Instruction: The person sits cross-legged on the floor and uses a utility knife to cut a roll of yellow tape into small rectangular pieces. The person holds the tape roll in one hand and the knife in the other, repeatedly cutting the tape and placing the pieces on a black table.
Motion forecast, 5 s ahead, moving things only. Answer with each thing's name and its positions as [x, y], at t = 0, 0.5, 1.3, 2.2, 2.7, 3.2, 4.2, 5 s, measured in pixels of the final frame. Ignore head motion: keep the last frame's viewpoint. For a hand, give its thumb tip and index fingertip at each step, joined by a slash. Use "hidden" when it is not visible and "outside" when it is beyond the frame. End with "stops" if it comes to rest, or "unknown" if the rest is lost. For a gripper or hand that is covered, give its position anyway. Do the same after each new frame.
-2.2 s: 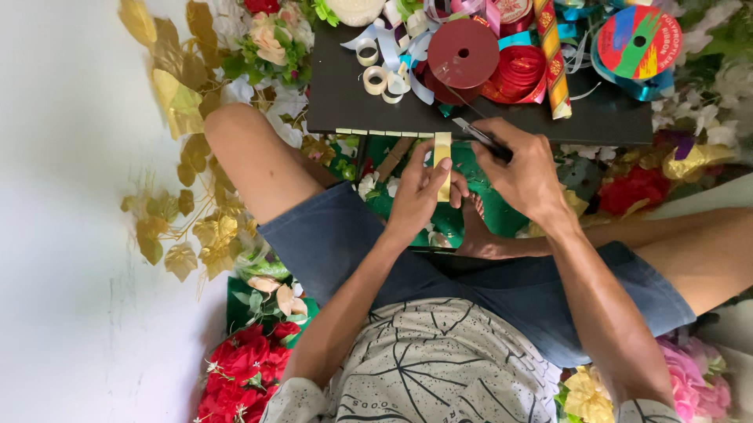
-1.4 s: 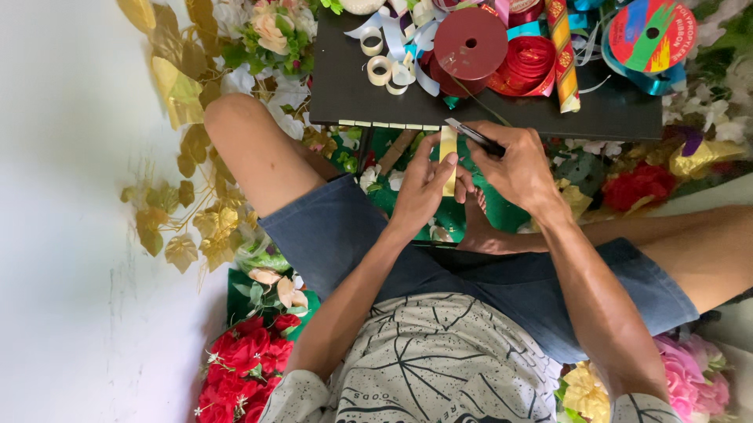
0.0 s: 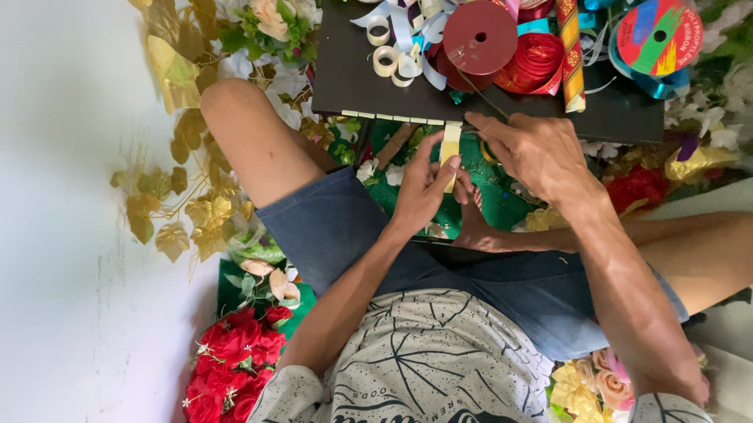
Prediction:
yellow tape roll: [449, 161] [449, 160] [471, 162] stops
black utility knife: [480, 127] [479, 126] [504, 108] [502, 94] [496, 85] [487, 84] [486, 95] [495, 127]
left hand: [452, 160]/[450, 132] [453, 162]/[451, 131] [475, 162]/[472, 134] [472, 157]/[469, 131] [473, 159]/[474, 131] [472, 158]/[472, 132] [467, 166]/[462, 137] [467, 166]/[466, 136]
right hand: [491, 135]/[471, 124] [490, 136]/[468, 122] [482, 129]/[481, 114] [472, 115]/[474, 105] [468, 113]/[480, 116] [461, 113]/[482, 114] [471, 110]/[486, 123] [504, 131]/[487, 122]

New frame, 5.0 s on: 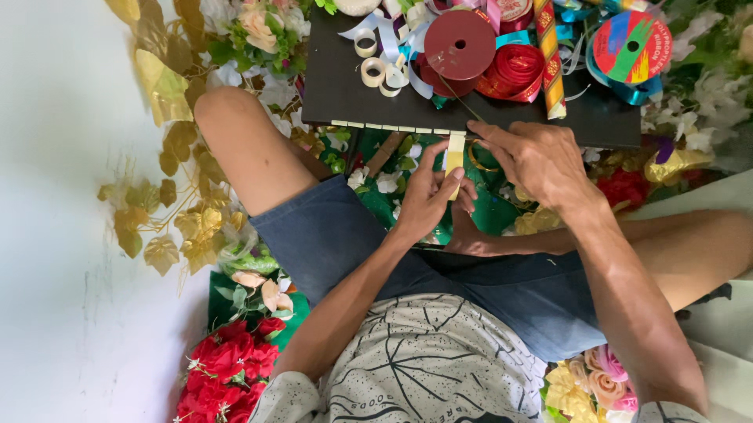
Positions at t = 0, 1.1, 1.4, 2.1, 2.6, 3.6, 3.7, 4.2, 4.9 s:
yellow tape roll: [454, 169] [455, 170] [457, 175] [441, 180] [451, 182] [486, 183] [483, 184] [473, 177] [474, 174]
black utility knife: [481, 136] [481, 138] [493, 143] [511, 155] [511, 150] [513, 142] [508, 147] [504, 126] [503, 122]
loose red and gold ribbon end: [460, 100] [460, 100] [460, 100] [477, 125] [595, 19] [514, 94] stops
left hand: [456, 174]/[454, 145] [457, 175]/[454, 145] [460, 182]/[455, 152] [443, 182]/[438, 157] [452, 187]/[450, 160] [492, 188]/[485, 154] [488, 187]/[481, 154] [481, 173]/[480, 152] [485, 170]/[484, 158]
right hand: [490, 140]/[473, 131] [495, 142]/[471, 130] [512, 146]/[493, 136] [476, 173]/[479, 171] [651, 45]/[663, 65] [498, 148]/[495, 146] [498, 153]/[495, 147] [486, 136]/[482, 136] [485, 129]/[491, 137]

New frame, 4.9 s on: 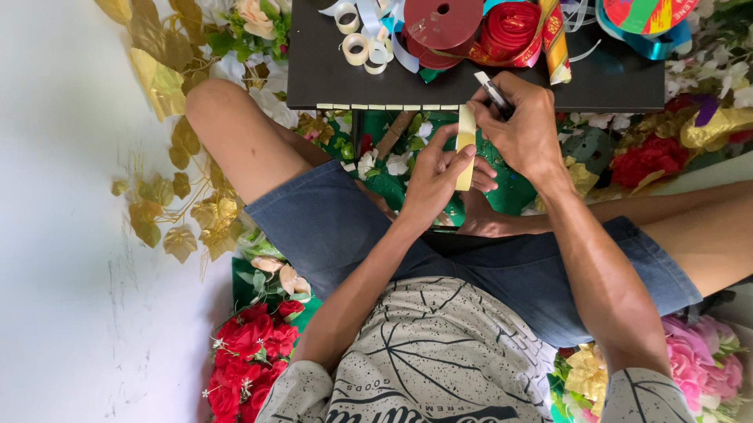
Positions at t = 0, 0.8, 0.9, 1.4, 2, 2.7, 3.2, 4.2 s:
yellow tape roll: [465, 152] [466, 155] [465, 154] [465, 152] [465, 152] [465, 153] [493, 152] [486, 148]
black utility knife: [494, 93] [497, 76] [497, 74] [514, 86] [493, 112] [492, 113] [523, 95] [504, 77]
left hand: [474, 147]/[477, 133] [475, 149]/[477, 131] [474, 151]/[476, 130] [467, 149]/[470, 124] [469, 152]/[472, 126] [468, 153]/[471, 127] [504, 151]/[505, 130] [498, 144]/[498, 124]
right hand: [475, 102]/[481, 110] [461, 99]/[487, 97] [459, 99]/[489, 100] [491, 106]/[505, 83] [510, 113]/[485, 105] [516, 114]/[482, 100] [506, 108]/[508, 101] [487, 99]/[510, 92]

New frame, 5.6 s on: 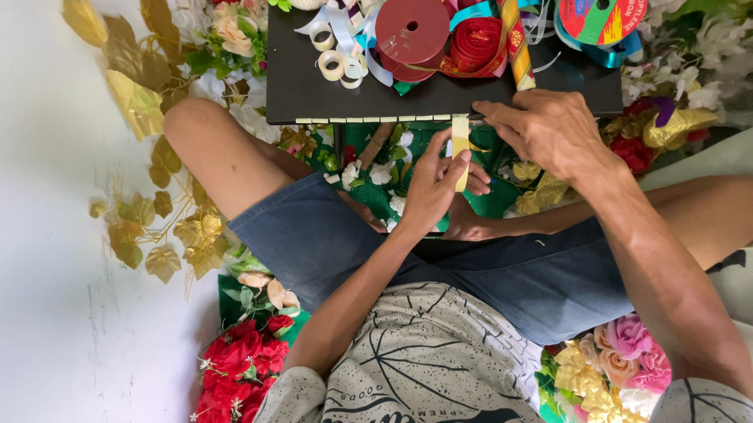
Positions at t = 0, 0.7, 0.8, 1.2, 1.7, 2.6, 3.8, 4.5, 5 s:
yellow tape roll: [460, 157] [472, 159] stops
black utility knife: [485, 120] [527, 98] [515, 95] [497, 95] [497, 92] [498, 86] [496, 88] [482, 82] [479, 86]
left hand: [462, 155]/[464, 131] [480, 158]/[477, 133] [488, 155]/[484, 134] [485, 143]/[486, 124] [489, 144]/[489, 132] [488, 144]/[489, 135] [489, 144]/[491, 135] [487, 144]/[490, 129] [488, 146]/[485, 130]
right hand: [497, 121]/[484, 114] [515, 104]/[515, 88] [504, 111]/[500, 100] [487, 112]/[485, 102] [480, 109]/[488, 105] [478, 106]/[490, 108] [478, 107]/[491, 108] [462, 105]/[498, 102] [464, 107]/[496, 89]

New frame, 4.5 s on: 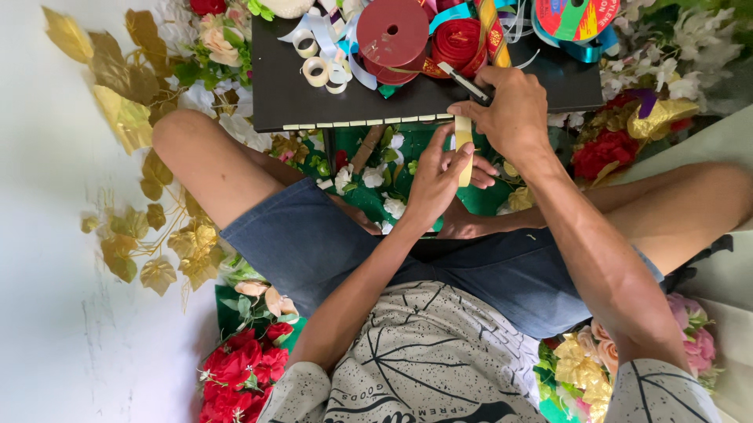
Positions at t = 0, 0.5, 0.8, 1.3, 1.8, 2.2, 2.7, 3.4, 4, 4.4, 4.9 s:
yellow tape roll: [464, 152] [463, 155] [465, 153] [464, 154] [464, 154] [465, 155] [480, 162] [482, 150] stops
black utility knife: [466, 83] [464, 87] [471, 85] [489, 113] [489, 118] [490, 119] [512, 113] [513, 98] [503, 91] [503, 90] [497, 90]
left hand: [473, 144]/[476, 129] [474, 146]/[471, 130] [469, 147]/[468, 129] [467, 149]/[467, 129] [466, 149]/[463, 127] [468, 150]/[466, 126] [489, 156]/[486, 138] [491, 141]/[491, 132] [491, 141]/[491, 133] [489, 141]/[489, 130] [489, 140]/[487, 129]
right hand: [448, 106]/[482, 102] [450, 108]/[480, 89] [457, 104]/[480, 102] [504, 115]/[480, 103] [499, 116]/[481, 110] [499, 116]/[476, 109] [504, 120]/[495, 92] [496, 108]/[499, 100] [483, 106]/[492, 101] [480, 106]/[491, 98] [476, 103]/[490, 97]

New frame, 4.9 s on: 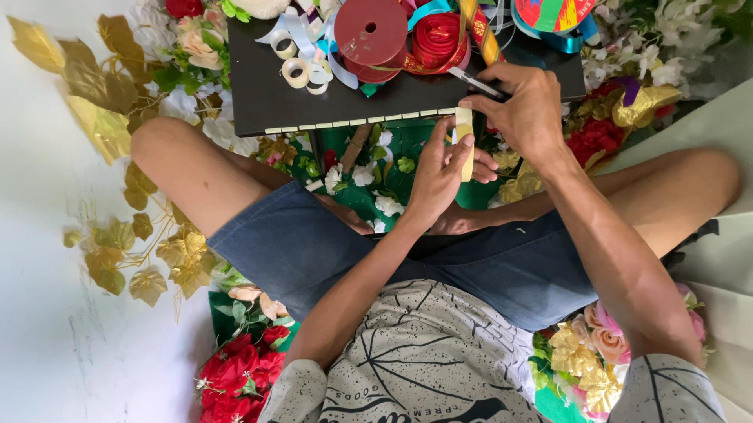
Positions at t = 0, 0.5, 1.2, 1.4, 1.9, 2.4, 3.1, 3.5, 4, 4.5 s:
yellow tape roll: [465, 146] [466, 146] [465, 148] [466, 148] [467, 148] [466, 148] [482, 152] [486, 143] stops
black utility knife: [479, 85] [473, 83] [472, 85] [487, 91] [490, 111] [489, 110] [527, 100] [499, 85] [493, 84] [488, 77]
left hand: [473, 136]/[471, 124] [475, 137]/[474, 124] [469, 142]/[465, 121] [470, 144]/[466, 122] [468, 144]/[465, 123] [471, 145]/[466, 121] [491, 148]/[483, 124] [496, 137]/[497, 125] stops
right hand: [459, 99]/[472, 92] [447, 98]/[479, 83] [457, 102]/[477, 83] [486, 96]/[477, 91] [495, 113]/[485, 106] [497, 113]/[482, 106] [515, 111]/[509, 85] [483, 97]/[496, 103] [480, 97]/[494, 99] [468, 98]/[510, 97]

